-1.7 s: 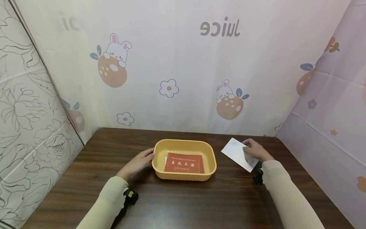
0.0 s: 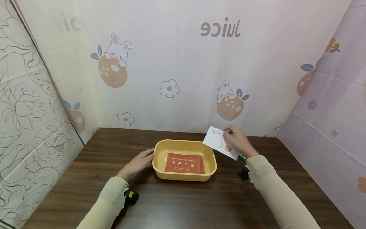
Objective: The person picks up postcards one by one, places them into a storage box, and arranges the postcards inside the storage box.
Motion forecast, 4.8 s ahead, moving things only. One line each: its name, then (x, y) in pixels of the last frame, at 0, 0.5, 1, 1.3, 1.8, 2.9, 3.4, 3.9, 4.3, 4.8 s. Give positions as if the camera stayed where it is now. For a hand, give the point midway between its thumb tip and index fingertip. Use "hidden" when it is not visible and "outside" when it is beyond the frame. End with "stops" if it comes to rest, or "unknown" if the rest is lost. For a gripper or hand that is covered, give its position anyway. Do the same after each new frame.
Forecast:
white postcard with moon design: (221, 142) (205, 145) (194, 148) (190, 150) (186, 155) (185, 159) (185, 162) stops
right hand: (230, 132) (214, 133) (201, 136) (196, 139) (191, 144) (190, 151) (191, 153) (194, 150) (203, 141) (221, 139)

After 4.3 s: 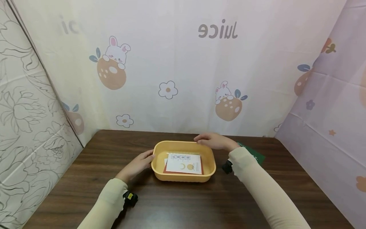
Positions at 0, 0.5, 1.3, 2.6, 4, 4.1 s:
green postcard with white text: (248, 155) (248, 155) (247, 155) (243, 153) (225, 146) (223, 147)
right hand: (202, 142) (220, 140) (254, 148) (259, 146) (237, 135) (234, 135)

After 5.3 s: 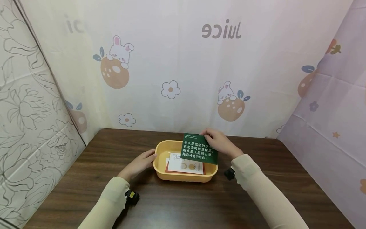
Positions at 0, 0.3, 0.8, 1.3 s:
green postcard with white text: (200, 148) (196, 149) (190, 154) hidden
right hand: (208, 136) (203, 137) (198, 142) unknown

